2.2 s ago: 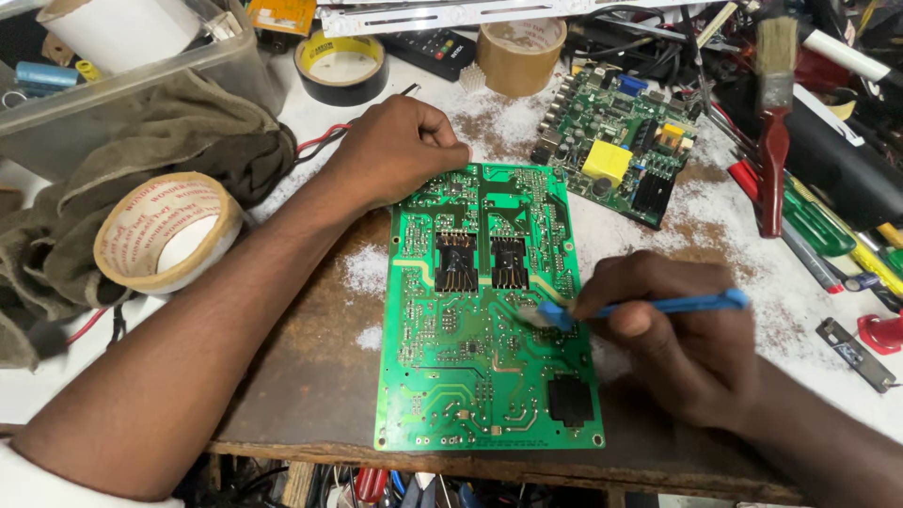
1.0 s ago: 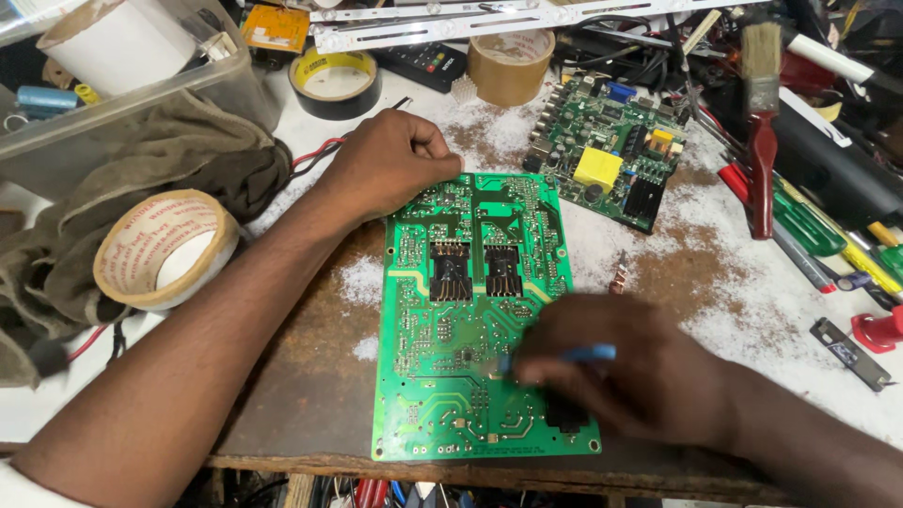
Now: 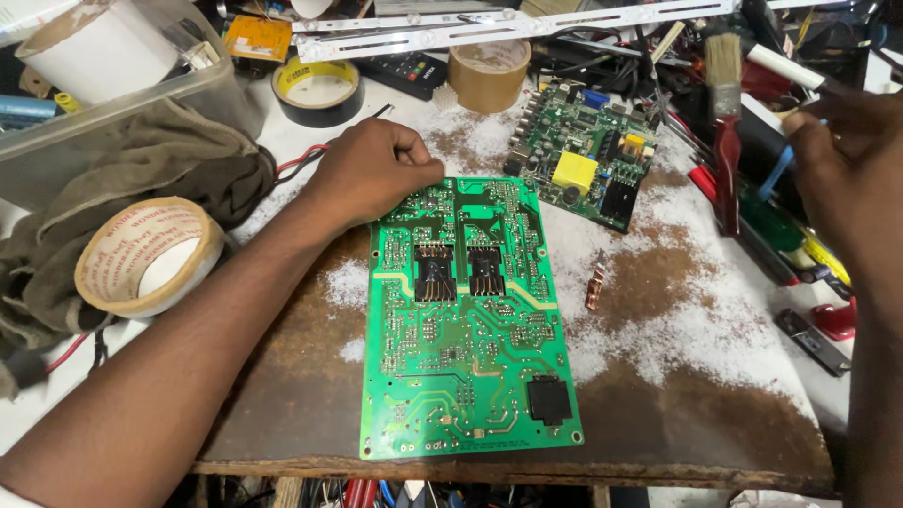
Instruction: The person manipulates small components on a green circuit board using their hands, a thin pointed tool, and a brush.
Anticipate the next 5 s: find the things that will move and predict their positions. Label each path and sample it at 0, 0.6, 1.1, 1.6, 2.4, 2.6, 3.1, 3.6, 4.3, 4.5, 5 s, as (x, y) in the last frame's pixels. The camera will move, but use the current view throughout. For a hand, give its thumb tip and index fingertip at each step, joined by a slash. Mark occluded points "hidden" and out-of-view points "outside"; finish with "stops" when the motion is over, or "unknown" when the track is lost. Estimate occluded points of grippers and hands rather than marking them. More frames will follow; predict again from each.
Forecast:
large green circuit board: (467, 317) (471, 320) (469, 322) (454, 281) (471, 283) (468, 282) (466, 283) (465, 284) (464, 286) (462, 292) (464, 297)
small blue brush: (779, 169) (753, 182) stops
thin copper-wrapped pointed tool: (595, 284) (584, 290) (599, 274) (562, 293) (477, 336) (492, 326) (487, 340) (471, 339) (475, 349) (465, 350) (467, 359)
left hand: (439, 173)/(418, 180) (441, 180)/(418, 184) (442, 175)/(415, 184) (426, 128)/(411, 152) (418, 111)/(435, 149) (412, 108)/(430, 150) (408, 110)/(422, 158) (408, 112)/(424, 160) (407, 113)/(427, 159) (408, 115)/(427, 170) (409, 120)/(428, 173)
right hand: (796, 116)/(806, 107) (578, 282)/(617, 291) (612, 290)/(630, 279) (633, 253)/(651, 243) (514, 339)/(506, 322) (522, 331)/(514, 320) (508, 351)/(500, 335) (495, 348)/(491, 337) (498, 353)/(491, 339) (495, 357)/(485, 344) (494, 363)/(490, 352)

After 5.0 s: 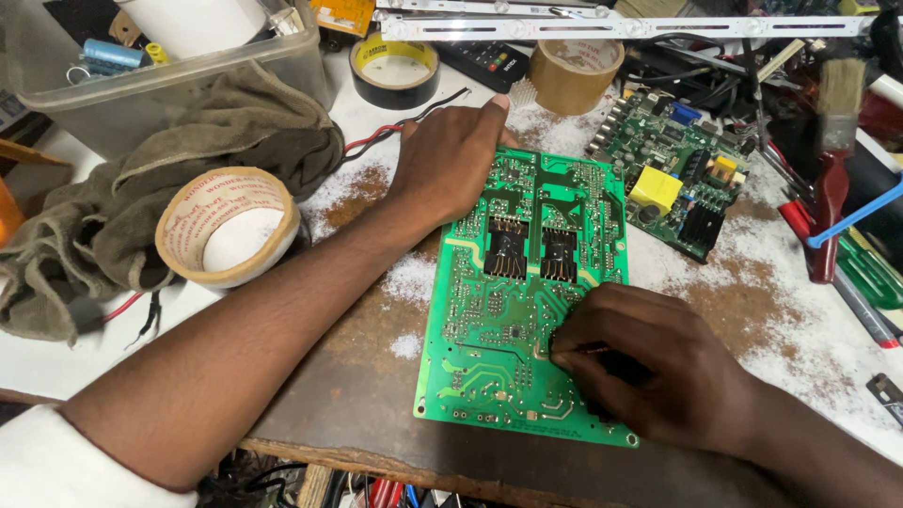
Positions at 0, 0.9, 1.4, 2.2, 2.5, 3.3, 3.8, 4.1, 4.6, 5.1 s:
thin copper-wrapped pointed tool: (586, 351) (582, 354) (577, 349) (633, 302) (619, 323) (586, 347) (582, 348) (578, 344) (580, 346) (580, 355)
left hand: (502, 103)/(506, 161) (503, 123)/(500, 152) (500, 131)/(496, 147) (502, 125)/(514, 156) (500, 126)/(512, 159) (503, 129)/(513, 160) (504, 129)/(514, 161) (501, 129)/(513, 160) (498, 133)/(509, 161) (496, 138)/(506, 158)
right hand: (567, 363)/(566, 351) (569, 371)/(565, 356) (565, 364)/(564, 349) (608, 316)/(608, 300) (599, 337)/(598, 321) (582, 361)/(573, 347) (560, 360)/(557, 343) (552, 355)/(550, 337) (562, 358)/(558, 343) (571, 371)/(562, 353)

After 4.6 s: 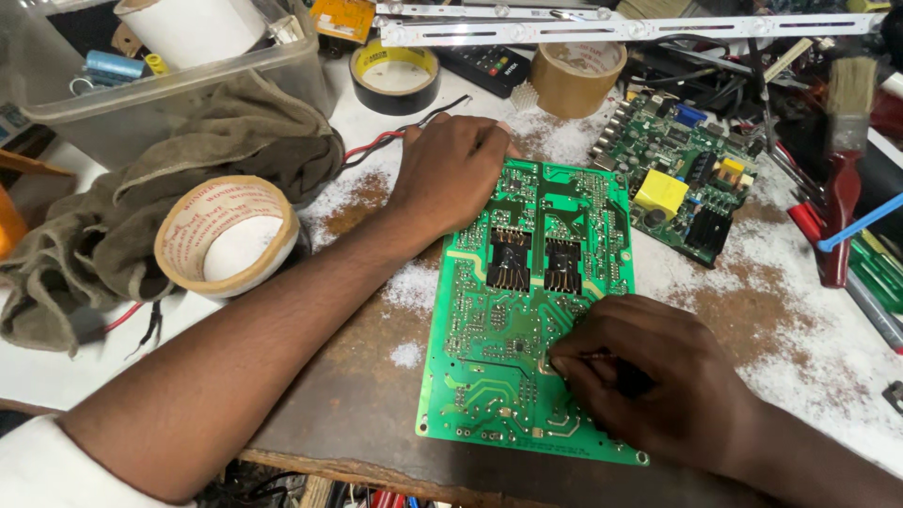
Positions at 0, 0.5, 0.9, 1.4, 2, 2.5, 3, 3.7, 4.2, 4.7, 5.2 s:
thin copper-wrapped pointed tool: (586, 357) (586, 366) (584, 360) (586, 370) (589, 365) (589, 371) (664, 303) (616, 348) (599, 344) (617, 396) (626, 378)
right hand: (568, 369)/(563, 354) (577, 382)/(567, 364) (568, 373)/(570, 358) (580, 387)/(572, 369) (561, 376)/(565, 363) (575, 386)/(569, 369) (633, 313)/(631, 297) (590, 362)/(586, 347) (574, 358)/(573, 343) (601, 409)/(598, 397) (609, 396)/(602, 371)

